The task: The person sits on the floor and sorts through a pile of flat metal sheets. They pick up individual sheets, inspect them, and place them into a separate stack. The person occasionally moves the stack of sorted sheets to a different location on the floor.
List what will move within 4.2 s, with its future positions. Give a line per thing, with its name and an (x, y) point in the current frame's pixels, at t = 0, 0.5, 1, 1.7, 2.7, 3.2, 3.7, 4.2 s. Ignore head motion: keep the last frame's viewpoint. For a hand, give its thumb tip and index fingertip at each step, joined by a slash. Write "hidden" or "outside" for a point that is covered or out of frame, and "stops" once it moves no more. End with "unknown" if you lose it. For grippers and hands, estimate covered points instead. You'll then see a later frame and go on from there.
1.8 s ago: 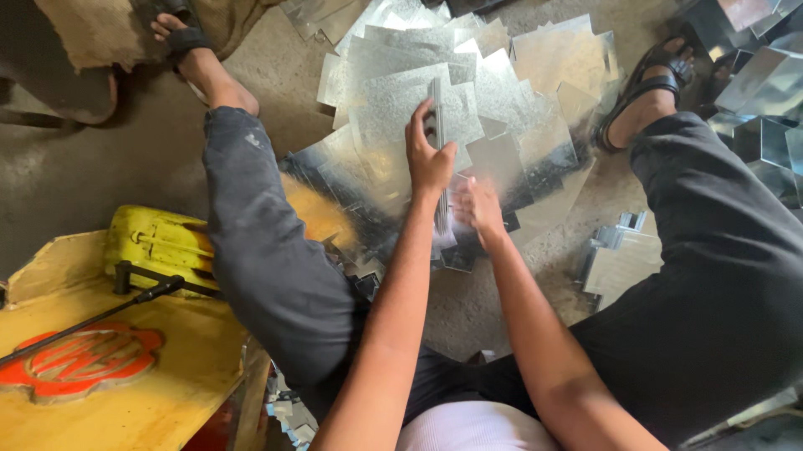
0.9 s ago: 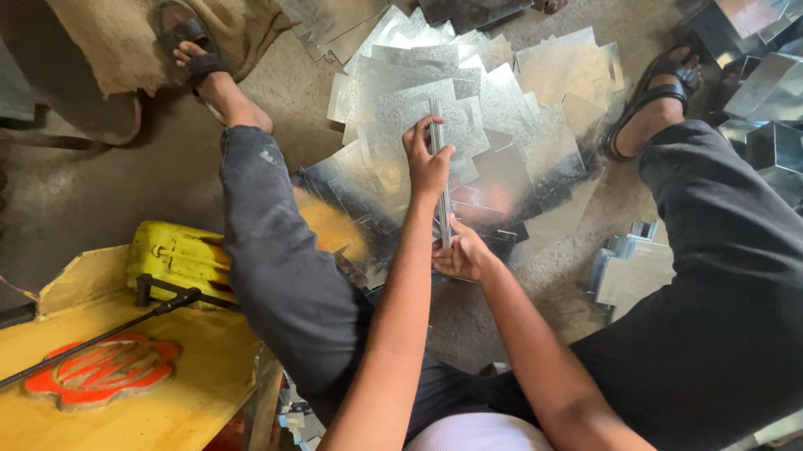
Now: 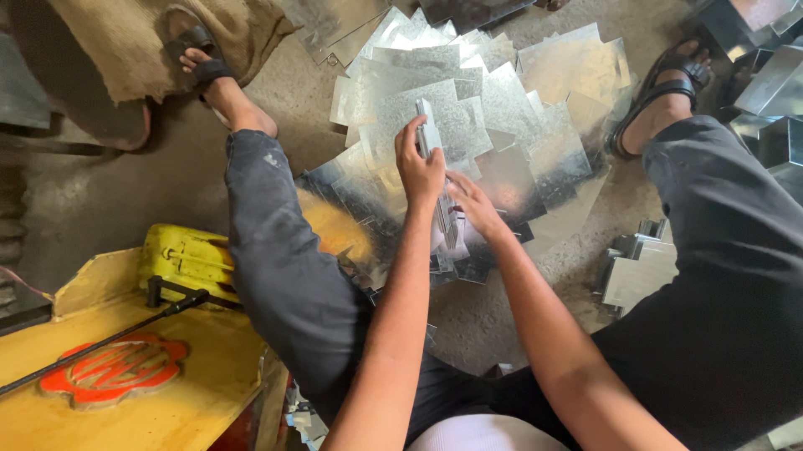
stack of notched metal sheets: (438, 173) (442, 176) (440, 177) (441, 174) (444, 170) (442, 160) (427, 176) (574, 158)
left hand: (432, 150)/(422, 119) (443, 156)/(436, 122) (447, 158)/(437, 125) (444, 153)/(432, 119) (448, 144)/(420, 127) (453, 163)/(436, 156) (407, 179)/(398, 165) (513, 174)/(503, 139)
right hand: (455, 186)/(448, 177) (473, 204)/(440, 254) (471, 82)/(442, 91) (513, 192)/(501, 210) (463, 213)/(442, 240) (447, 219)/(439, 228) (468, 210)/(456, 233) (729, 129)/(704, 126)

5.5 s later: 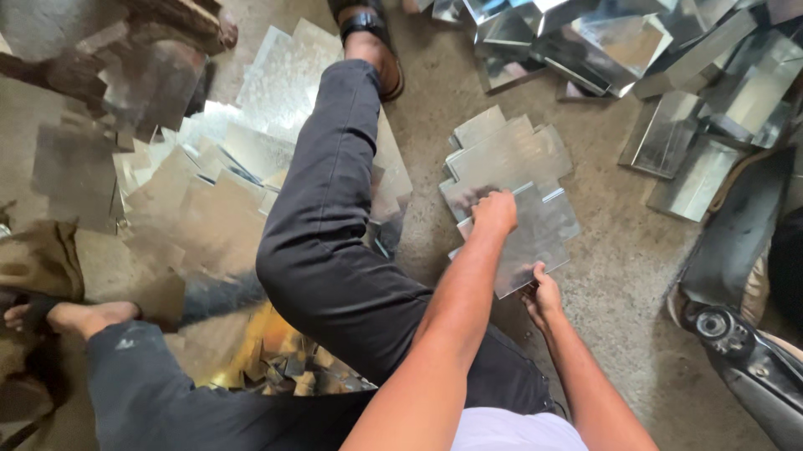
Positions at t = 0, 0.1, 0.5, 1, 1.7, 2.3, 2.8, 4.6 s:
stack of notched metal sheets: (521, 238) (524, 240) (502, 207) (503, 180) (490, 170) (485, 177) (484, 179) hidden
left hand: (507, 217)/(503, 199) (509, 216)/(505, 200) (498, 187)/(487, 162) (486, 157)/(480, 130) (450, 183)/(419, 182) (441, 181)/(417, 191) (430, 180)/(438, 204) (145, 348)/(112, 359)
right hand: (540, 261)/(523, 269) (542, 263)/(524, 269) (529, 232)/(515, 238) (524, 201)/(511, 212) (537, 160)/(548, 124) (518, 130)/(529, 139) (516, 125)/(535, 134) (44, 206)/(32, 176)

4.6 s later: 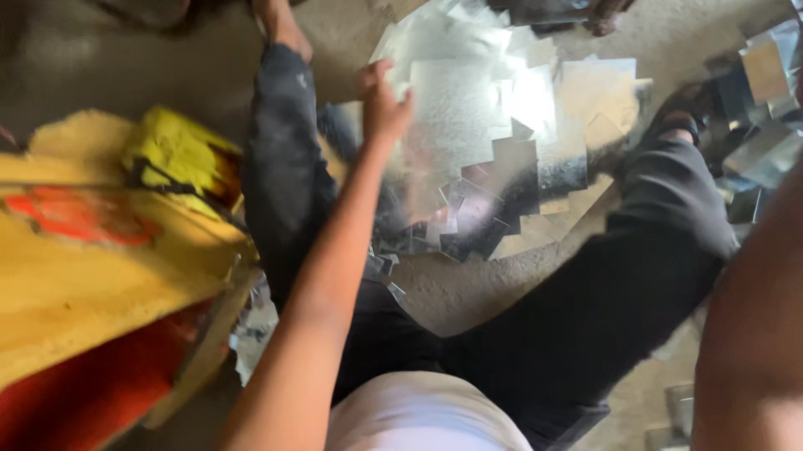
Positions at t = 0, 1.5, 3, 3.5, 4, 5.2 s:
stack of notched metal sheets: hidden (462, 109) (452, 111) (398, 127) (378, 164) (383, 167)
left hand: (415, 90)/(397, 63) (421, 121)/(400, 102) (454, 80)/(443, 46) (381, 112)/(371, 83) (362, 143)/(347, 121) (369, 140)/(358, 126)
right hand: (709, 26)/(725, 5) (507, 79)/(515, 83) (457, 167)/(459, 140) (452, 150)/(452, 121) (469, 132)/(484, 94) (419, 130)/(425, 98)

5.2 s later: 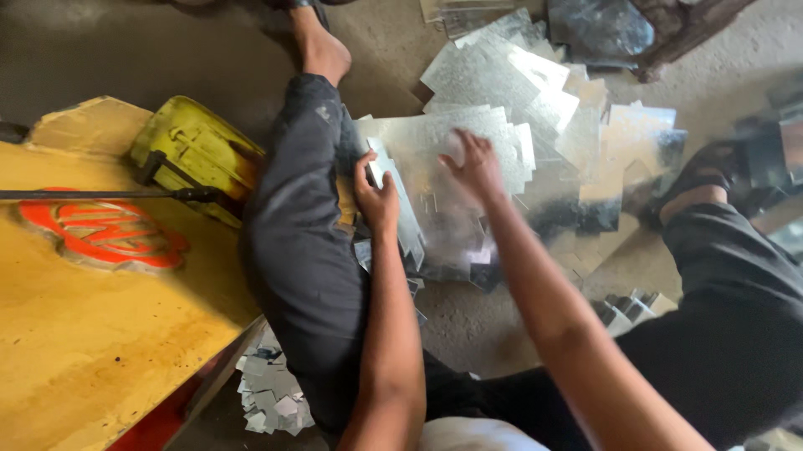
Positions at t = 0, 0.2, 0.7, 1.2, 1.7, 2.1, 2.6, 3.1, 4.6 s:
right hand: (439, 166)/(450, 132) (465, 182)/(463, 115) (526, 164)/(571, 106) (442, 187)/(447, 175) (464, 185)/(474, 150) (490, 221)/(521, 189) (510, 212)/(571, 172) (427, 179)/(429, 173) (464, 182)/(481, 127)

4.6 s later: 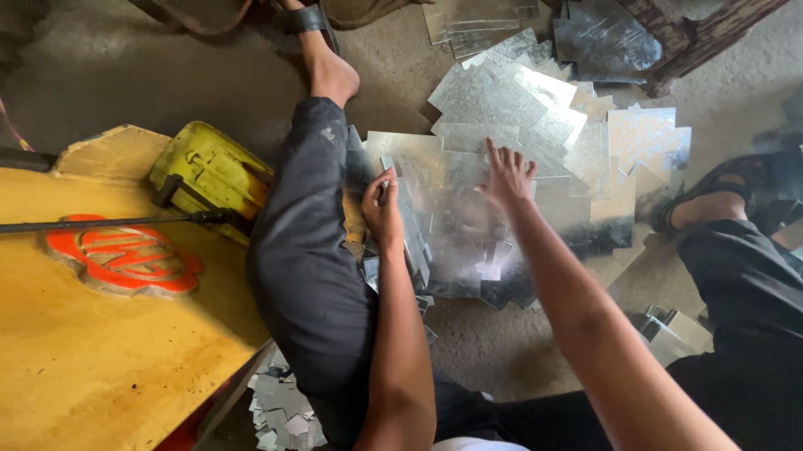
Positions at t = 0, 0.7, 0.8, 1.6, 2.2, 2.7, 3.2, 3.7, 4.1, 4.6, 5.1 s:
stack of notched metal sheets: (406, 219) (406, 223) (409, 220) (407, 218) (406, 214) (426, 208) (568, 174) (577, 182) stops
notched metal sheet: hidden hidden hidden hidden hidden hidden hidden (450, 239) (503, 184) hidden hidden
left hand: (393, 181)/(391, 174) (386, 178)/(387, 170) (389, 179)/(387, 168) (392, 182)/(395, 171) (398, 188)/(390, 190) (431, 190)/(420, 191) (570, 186)/(552, 157) (443, 226)/(431, 194) (486, 174)/(475, 165) (525, 197)/(523, 183) (386, 162)/(375, 127)
right hand: (473, 192)/(487, 137) (433, 224)/(444, 229) (421, 235)/(427, 236) (439, 247)/(419, 283) (467, 261)/(464, 272) (449, 258)/(445, 223) (556, 208)/(567, 203) (567, 207)/(574, 201) (567, 205)/(575, 204) (570, 203)/(577, 198) (573, 205)/(579, 207)

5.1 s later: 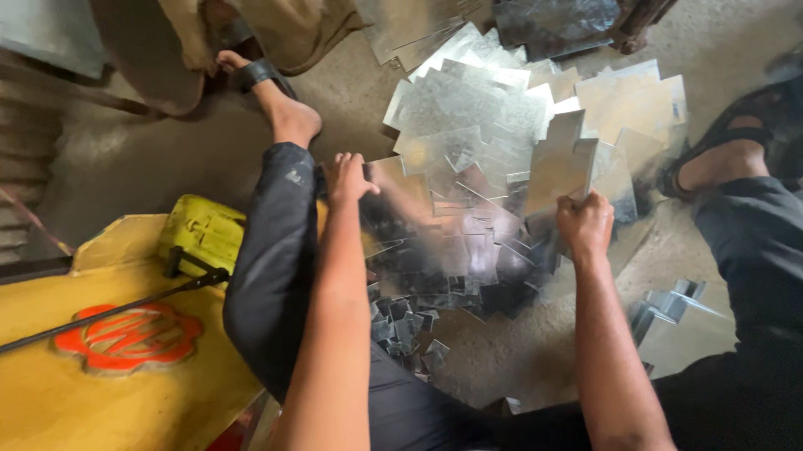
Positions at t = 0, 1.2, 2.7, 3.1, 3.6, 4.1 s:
stack of notched metal sheets: (562, 165) (554, 173) (554, 167) (552, 167) (536, 199) (537, 191)
left hand: (378, 188)/(361, 159) (401, 190)/(388, 169) (473, 196)/(471, 193) (443, 228)/(427, 207) (567, 157)/(543, 112) (555, 142)/(564, 145)
right hand: (566, 197)/(576, 196) (557, 199)/(566, 197) (548, 198)/(558, 191) (537, 201)/(552, 195) (556, 218)/(550, 204) (569, 242)/(513, 261)

